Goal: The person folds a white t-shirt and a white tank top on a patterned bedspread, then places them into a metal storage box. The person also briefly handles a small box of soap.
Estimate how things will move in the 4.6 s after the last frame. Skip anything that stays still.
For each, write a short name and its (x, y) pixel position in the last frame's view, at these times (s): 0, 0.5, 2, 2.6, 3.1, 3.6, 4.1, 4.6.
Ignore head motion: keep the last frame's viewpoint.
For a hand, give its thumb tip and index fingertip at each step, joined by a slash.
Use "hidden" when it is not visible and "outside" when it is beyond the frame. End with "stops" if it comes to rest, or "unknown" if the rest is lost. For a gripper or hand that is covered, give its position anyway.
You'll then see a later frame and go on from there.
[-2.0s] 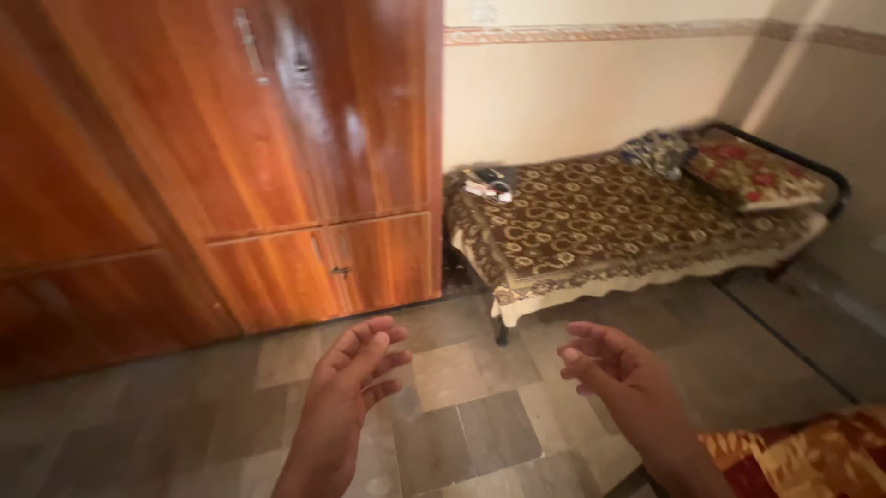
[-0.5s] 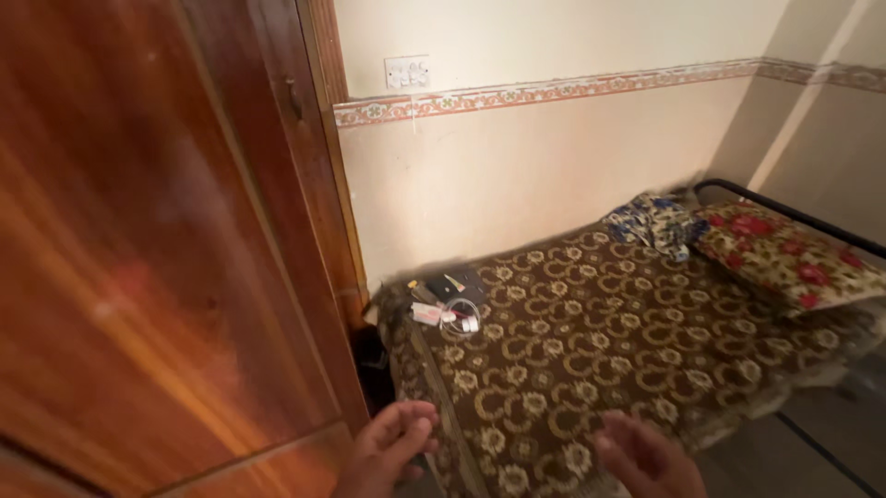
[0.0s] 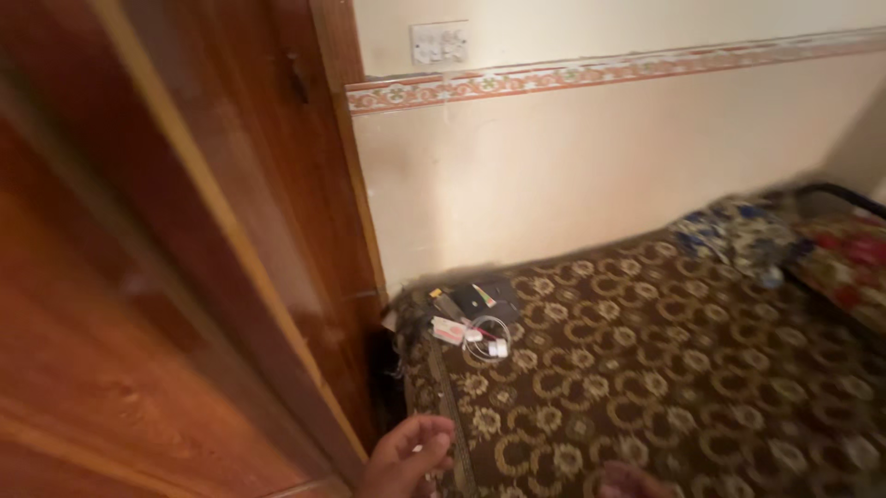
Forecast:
white and pink Dove soap box: (448, 331) (448, 331) (541, 328) (541, 330) (541, 333) (551, 336) stops
left hand: (441, 432)/(448, 429) (474, 415)/(472, 416) (544, 352)/(547, 353) (545, 354)/(554, 362) (547, 360)/(552, 363) (555, 367)/(556, 366) (560, 369)/(559, 374) (559, 369)/(563, 370)

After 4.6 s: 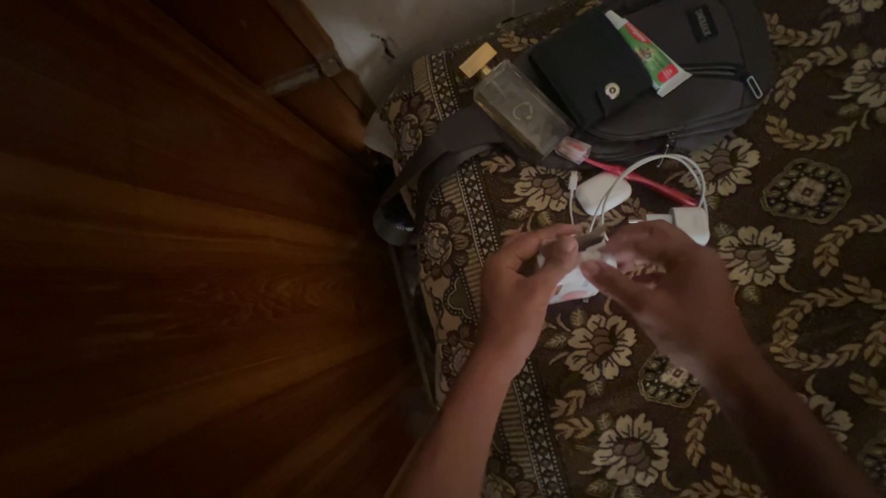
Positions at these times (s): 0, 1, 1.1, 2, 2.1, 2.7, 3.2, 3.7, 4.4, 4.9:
white and pink Dove soap box: (577, 274) (570, 281) (572, 282) (522, 323) (497, 349) (465, 453) outside outside hidden outside
left hand: (572, 243)/(579, 232) (557, 259)/(567, 247) (561, 258)/(569, 247) (488, 282)/(482, 271) (458, 310)/(455, 299) (401, 429)/(415, 399) outside outside unknown
right hand: (592, 272)/(608, 251) (585, 258)/(585, 254) (588, 257)/(590, 233) (527, 286)/(530, 253) (521, 307)/(519, 278) (477, 457)/(486, 406) outside outside unknown

